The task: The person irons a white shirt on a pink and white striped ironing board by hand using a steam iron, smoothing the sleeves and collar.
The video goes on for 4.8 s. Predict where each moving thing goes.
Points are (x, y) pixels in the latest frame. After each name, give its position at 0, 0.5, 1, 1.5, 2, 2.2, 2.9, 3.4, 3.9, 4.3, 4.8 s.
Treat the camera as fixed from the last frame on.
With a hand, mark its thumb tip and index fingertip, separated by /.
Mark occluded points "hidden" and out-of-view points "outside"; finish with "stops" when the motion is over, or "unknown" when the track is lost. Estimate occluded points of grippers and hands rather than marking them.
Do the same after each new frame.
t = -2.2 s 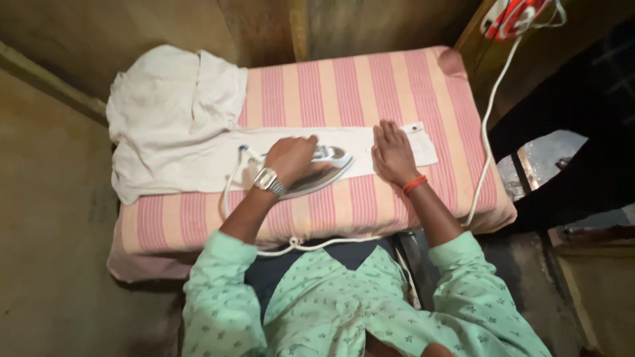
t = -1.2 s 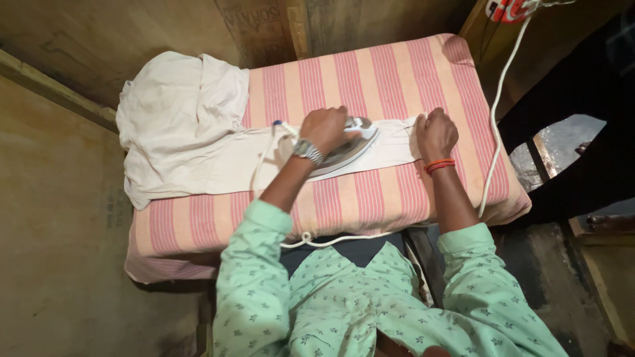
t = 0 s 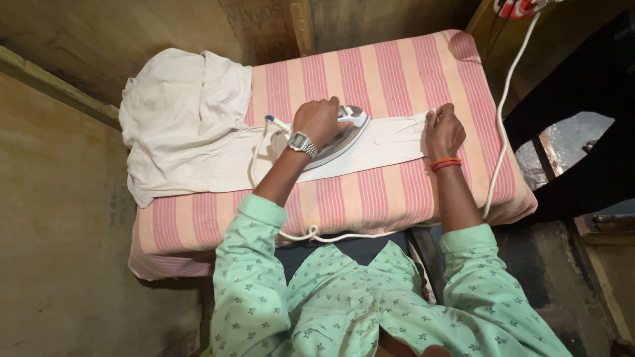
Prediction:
white and grey steam iron: (332, 137) (282, 154) (253, 166) (245, 167) (241, 166) (232, 180) (238, 190) (330, 168) (391, 153) (313, 176) (364, 156)
left hand: (351, 127)/(330, 114) (300, 136)/(276, 128) (271, 143)/(246, 140) (255, 143)/(231, 142) (249, 143)/(224, 144) (241, 154)/(215, 156) (253, 178)/(227, 171) (351, 165)/(325, 151) (410, 149)/(392, 132) (338, 169)/(315, 156) (383, 154)/(362, 139)
right hand: (432, 112)/(440, 114) (431, 113)/(439, 116) (430, 112)/(438, 114) (431, 112)/(439, 115) (432, 112)/(439, 115) (430, 112)/(438, 115) (432, 113)/(441, 118) (440, 115)/(447, 122) (439, 116)/(445, 122) (440, 115)/(446, 122) (467, 112)/(505, 93)

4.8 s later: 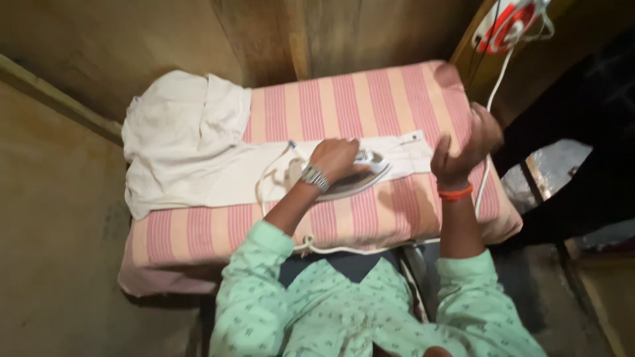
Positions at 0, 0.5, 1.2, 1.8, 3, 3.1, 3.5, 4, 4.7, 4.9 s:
white and grey steam iron: (352, 173) (370, 168) (359, 170) (366, 154) (397, 153) (394, 152) (399, 150) (406, 160) (390, 154) (389, 156)
left hand: (371, 171)/(351, 156) (388, 164)/(371, 149) (378, 164)/(358, 152) (385, 144)/(365, 133) (416, 147)/(399, 133) (412, 149)/(397, 134) (418, 146)/(401, 132) (428, 157)/(411, 141) (410, 142)/(392, 132) (408, 146)/(391, 136)
right hand: (445, 131)/(476, 115) (421, 132)/(429, 125) (413, 130)/(417, 132) (414, 129)/(421, 133) (444, 114)/(442, 120) (450, 113)/(447, 118) (447, 135)/(443, 139) (458, 148)/(454, 149) (428, 158)/(433, 162) (433, 150)/(436, 155)

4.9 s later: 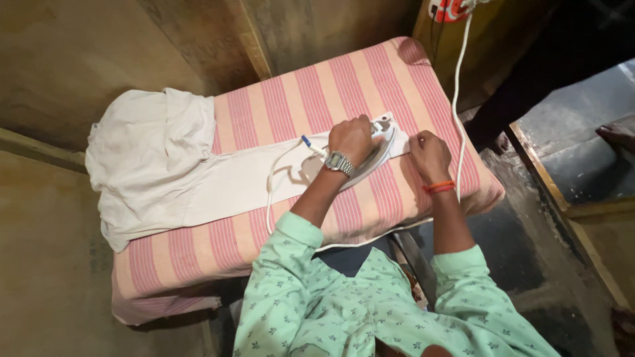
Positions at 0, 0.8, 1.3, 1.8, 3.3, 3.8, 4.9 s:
white and grey steam iron: (365, 152) (329, 160) (347, 150) (345, 148) (364, 155) (367, 161) (345, 152)
left hand: (384, 139)/(364, 130) (348, 146)/(326, 140) (363, 137)/(343, 128) (363, 134)/(343, 125) (384, 149)/(362, 136) (387, 157)/(368, 143) (363, 139)/(342, 131)
right hand: (411, 137)/(415, 142) (386, 117)/(394, 121) (390, 115)/(397, 120) (390, 116)/(396, 118) (416, 130)/(413, 135) (435, 127)/(429, 129) (392, 114)/(400, 118)

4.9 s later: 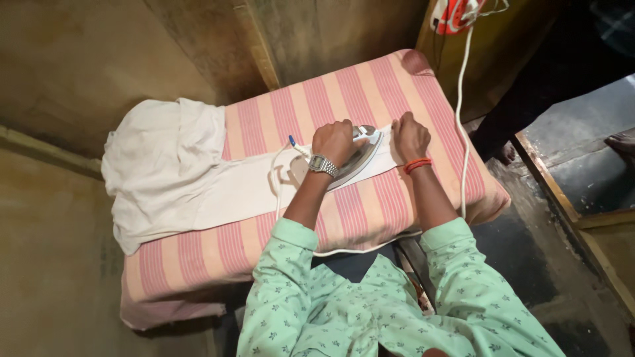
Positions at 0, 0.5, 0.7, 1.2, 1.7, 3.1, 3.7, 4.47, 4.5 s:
white and grey steam iron: (349, 155) (350, 152) (346, 152) (346, 153) (347, 157) (342, 156) (328, 161) (341, 154) (340, 154)
left hand: (367, 141)/(346, 134) (368, 138)/(348, 131) (364, 139)/(345, 132) (363, 141)/(344, 132) (365, 149)/(345, 137) (360, 144)/(341, 137) (345, 146)/(326, 141) (359, 137)/(340, 132) (358, 137)/(340, 132)
right hand: (395, 120)/(404, 123) (394, 120)/(403, 124) (394, 120)/(402, 124) (394, 120)/(402, 125) (395, 120)/(401, 125) (395, 120)/(400, 125) (394, 120)/(400, 126) (384, 112)/(412, 87) (384, 114)/(409, 90)

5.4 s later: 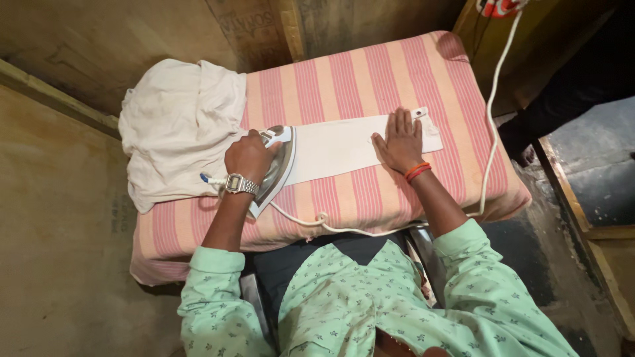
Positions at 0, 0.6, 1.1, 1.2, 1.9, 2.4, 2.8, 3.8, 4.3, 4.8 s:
white and grey steam iron: (269, 167) (292, 155) (319, 139) (286, 149) (231, 169) (230, 172) (220, 196) (266, 163) (315, 137) (335, 130)
left hand: (283, 144)/(259, 142) (310, 147)/(287, 137) (340, 125)/(320, 119) (304, 130)/(285, 126) (241, 146)/(215, 149) (240, 148)/(215, 153) (231, 173)/(205, 178) (283, 152)/(260, 146) (334, 126)/(314, 117) (353, 126)/(333, 116)
right hand: (374, 134)/(392, 111) (370, 140)/(385, 113) (373, 138)/(391, 110) (373, 138)/(391, 110) (408, 92)/(450, 61) (405, 99)/(444, 72) (376, 135)/(396, 107) (409, 114)/(426, 119) (418, 107)/(430, 108) (420, 107)/(430, 109)

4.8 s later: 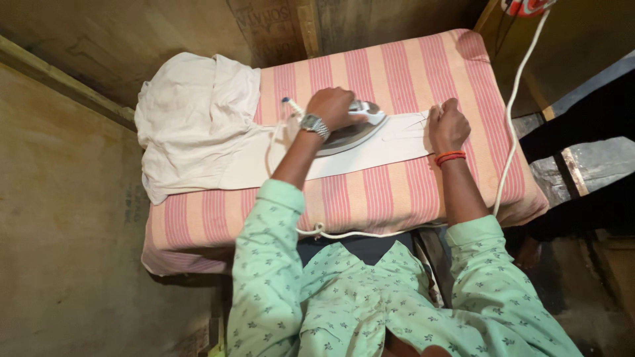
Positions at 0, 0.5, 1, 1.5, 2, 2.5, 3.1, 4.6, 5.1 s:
white and grey steam iron: (347, 127) (357, 129) (328, 139) (246, 165) (241, 176) (235, 183) (247, 160) (372, 155) (387, 149)
left hand: (366, 123)/(347, 113) (376, 125)/(358, 113) (349, 124)/(331, 119) (256, 140)/(230, 144) (250, 151)/(225, 155) (246, 158)/(221, 161) (258, 136)/(232, 137) (389, 150)/(370, 138) (405, 145)/(388, 130)
right hand: (435, 107)/(445, 110) (435, 109)/(444, 113) (438, 109)/(444, 114) (437, 107)/(444, 113) (440, 107)/(446, 113) (437, 107)/(443, 113) (438, 107)/(444, 112) (453, 113)/(458, 111) (445, 137)/(456, 140)

